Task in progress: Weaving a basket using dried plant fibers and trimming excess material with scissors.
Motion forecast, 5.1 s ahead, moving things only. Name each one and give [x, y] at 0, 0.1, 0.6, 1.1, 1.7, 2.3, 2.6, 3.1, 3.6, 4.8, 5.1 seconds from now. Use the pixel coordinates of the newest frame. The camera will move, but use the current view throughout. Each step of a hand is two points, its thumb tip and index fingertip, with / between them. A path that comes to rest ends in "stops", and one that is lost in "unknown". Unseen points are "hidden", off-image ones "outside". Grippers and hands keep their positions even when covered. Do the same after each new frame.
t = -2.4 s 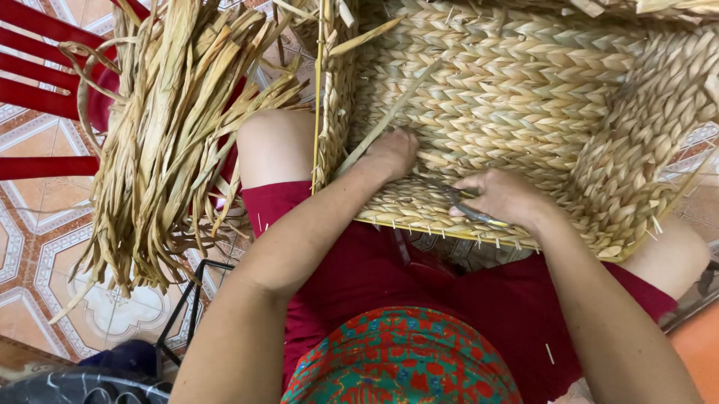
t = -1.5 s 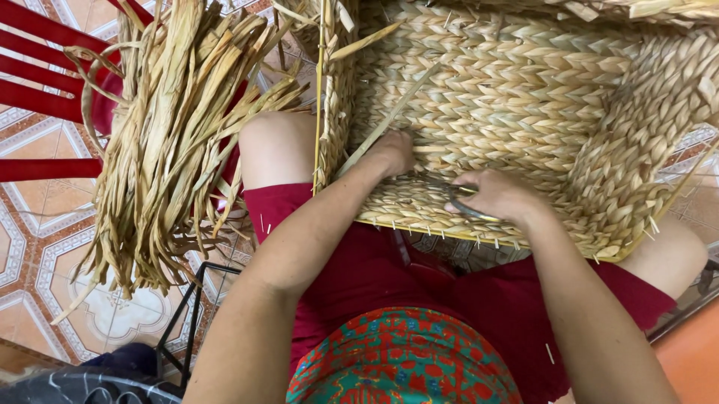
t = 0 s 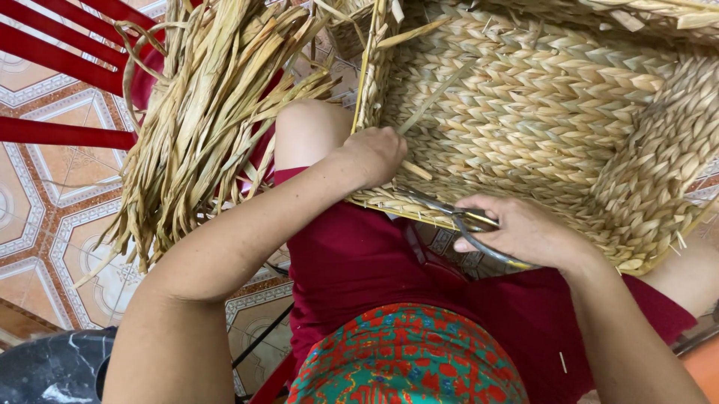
metal scissors: [455, 213] [460, 215] [456, 213] [445, 219] [440, 222] [453, 221] [424, 212] [453, 209] [431, 207] [469, 200] [455, 207]
left hand: [390, 162]/[390, 154] [390, 162]/[389, 155] [404, 172]/[394, 151] [393, 178]/[387, 164] [396, 174]/[392, 164] [393, 169]/[393, 160] [391, 174]/[395, 160] [394, 165]/[395, 146] [402, 163]/[405, 148] [409, 162]/[404, 146] [401, 163]/[402, 153]
right hand: [452, 249]/[459, 211] [458, 252]/[462, 209] [447, 242]/[453, 210] [443, 253]/[447, 218] [443, 254]/[446, 214] [448, 260]/[455, 216] [422, 246]/[427, 206] [448, 245]/[459, 207] [430, 238]/[436, 204] [463, 235]/[475, 201] [454, 240]/[459, 202]

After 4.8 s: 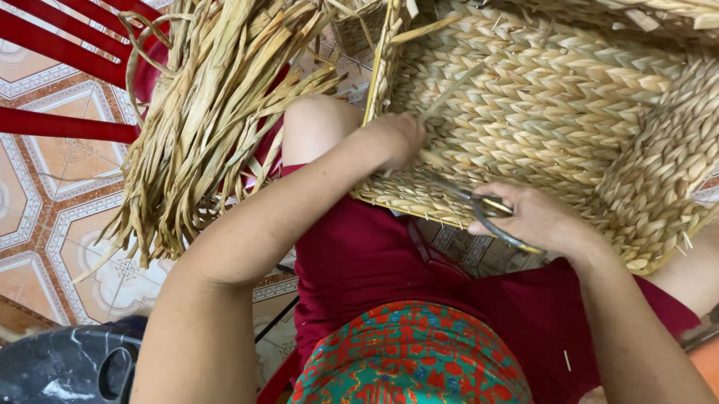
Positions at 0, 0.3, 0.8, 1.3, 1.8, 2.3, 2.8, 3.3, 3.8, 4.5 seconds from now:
large rectangular woven basket: [541, 121] [543, 123] [545, 123] [553, 120] [587, 126] [585, 137] [592, 128] [645, 98] [595, 77] [596, 102]
metal scissors: [472, 199] [457, 206] [446, 197] [442, 200] [621, 259] [595, 264] [656, 262] outside outside outside
short tan fiber offcut: hidden [418, 175] [417, 174] [406, 122] [386, 24] hidden hidden hidden hidden hidden
left hand: [412, 160]/[407, 144] [403, 161]/[404, 151] [402, 164]/[403, 152] [406, 157]/[403, 151] [401, 53]/[394, 52] [517, 19]/outside outside [426, 100]/[428, 89] [414, 133]/[414, 125] [422, 131]/[408, 106]
right hand: [466, 233]/[477, 200] [457, 238]/[461, 200] [446, 227]/[450, 192] [438, 223]/[441, 192] [584, 279]/[608, 255] [563, 278]/[592, 259] [627, 269]/[646, 250] outside outside outside

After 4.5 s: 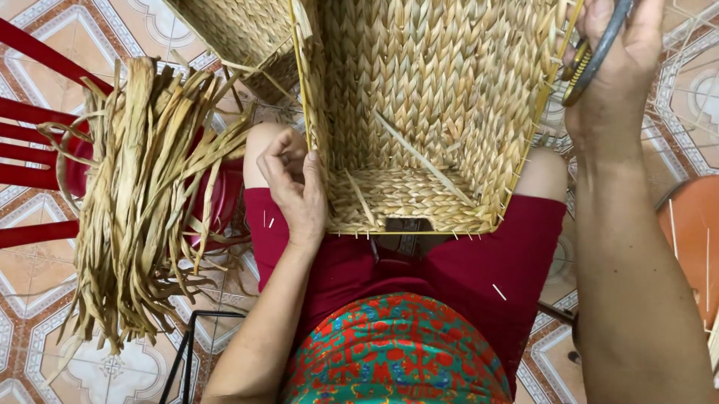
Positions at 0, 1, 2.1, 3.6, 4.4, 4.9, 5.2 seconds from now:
large rectangular woven basket: [427, 90] [455, 97] [384, 111] [447, 104] [449, 107] stops
metal scissors: [601, 39] [526, 233] [534, 238] [479, 220] [479, 221] [456, 207] [458, 207]
long greenish fiber strand: [422, 159] [427, 147] [434, 141] [113, 145] stops
left hand: [311, 153]/[291, 135] [455, 180]/[474, 173] [386, 172]/[383, 148] [452, 180]/[455, 181] [417, 164]/[422, 157] [431, 170]/[424, 174] [431, 162]/[429, 166]
right hand: [596, 1]/outside [525, 274]/[546, 230] [542, 271]/[548, 233] [478, 250]/[492, 215] [478, 252]/[486, 208] [448, 229]/[469, 206] [453, 227]/[468, 199]

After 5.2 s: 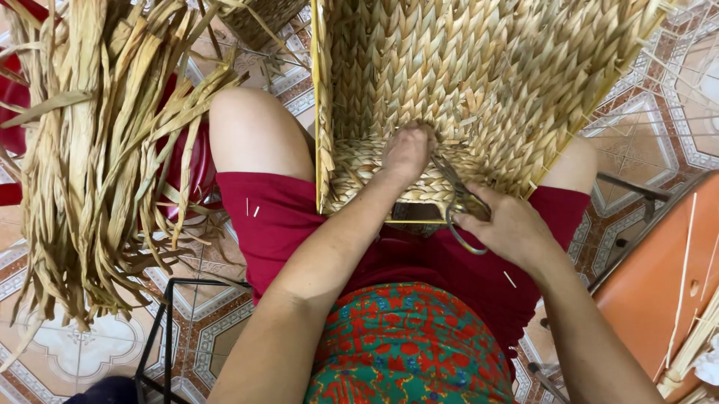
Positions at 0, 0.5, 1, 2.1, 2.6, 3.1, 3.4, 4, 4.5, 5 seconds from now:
large rectangular woven basket: [461, 79] [462, 81] [458, 81] [450, 83] [452, 83] [457, 84] [453, 86] stops
metal scissors: [461, 196] [455, 197] [458, 200] [459, 200] [455, 188] [452, 186] [444, 177] [452, 174] [479, 229] [460, 217]
left hand: [431, 141]/[427, 144] [428, 140]/[424, 142] [387, 126]/[398, 115] [416, 141]/[412, 141] [417, 141]/[412, 141] [410, 142]/[410, 139] [412, 141]/[412, 136] [387, 105]/[399, 109] [426, 184]/[423, 185] [420, 174]/[419, 176]
right hand: [455, 219]/[471, 187] [453, 215]/[463, 188] [455, 228]/[469, 192] [457, 222]/[466, 191] [449, 209]/[464, 182] [442, 207]/[462, 176] [438, 197]/[453, 174] [452, 196]/[461, 174] [478, 269]/[492, 227] [462, 246]/[466, 211]

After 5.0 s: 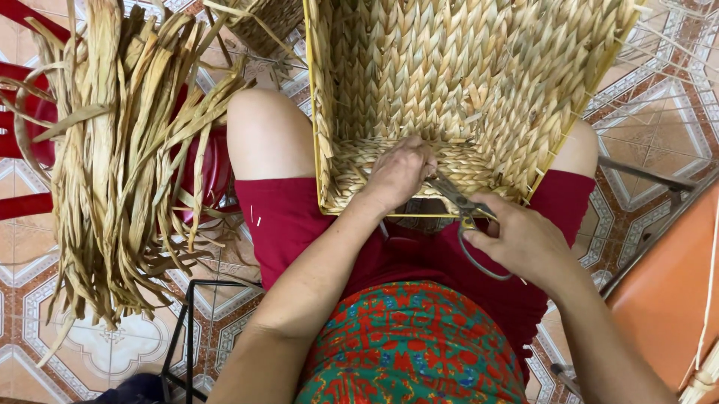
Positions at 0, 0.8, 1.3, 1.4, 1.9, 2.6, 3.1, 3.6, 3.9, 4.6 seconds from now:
large rectangular woven basket: [455, 79] [455, 79] [457, 81] [457, 81] [449, 82] [458, 84] [465, 84] [471, 79] stops
metal scissors: [466, 208] [457, 203] [488, 199] [478, 211] [468, 212] [430, 227] [430, 223] [451, 212] [451, 202] [437, 188]
left hand: [426, 166]/[425, 168] [419, 168]/[426, 164] [408, 129]/[412, 136] [407, 129]/[410, 131] [356, 189]/[368, 178] [354, 184]/[371, 162] [356, 179]/[377, 155] [340, 146]/[373, 132] [381, 152]/[383, 141] [393, 153]/[391, 150]
right hand: [468, 237]/[473, 202] [459, 232]/[467, 195] [490, 226]/[496, 199] [475, 232]/[478, 199] [470, 239]/[472, 199] [430, 263]/[426, 215] [431, 264]/[424, 208] [445, 255]/[452, 205] [447, 240]/[459, 197] [443, 223]/[445, 186]

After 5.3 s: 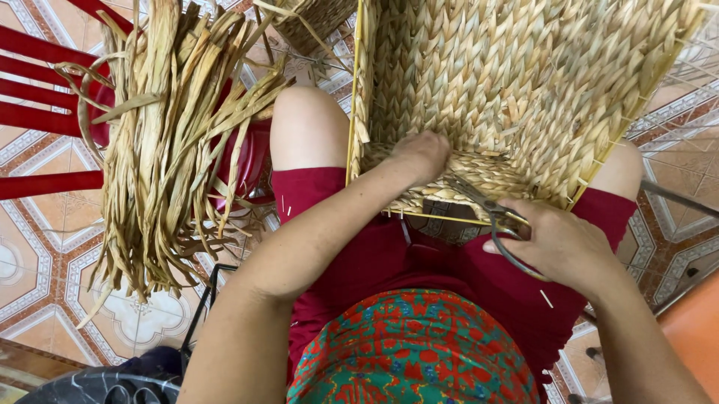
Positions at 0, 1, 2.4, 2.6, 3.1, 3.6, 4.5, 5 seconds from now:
metal scissors: [492, 210] [510, 180] [484, 185] [479, 182] [478, 184] [475, 213] [449, 221] [442, 219]
left hand: [438, 159]/[433, 167] [418, 109]/[423, 93] [431, 145]/[443, 144] [432, 144]/[454, 138] [414, 75]/[444, 30] [398, 156]/[401, 160] [400, 169]/[402, 164] [396, 173]/[396, 171]
right hand: [485, 247]/[502, 206] [493, 221]/[521, 178] [479, 208]/[494, 184] [476, 200]/[487, 187] [466, 208]/[486, 177] [471, 247]/[482, 209] [459, 246]/[452, 214] [448, 241]/[447, 212]

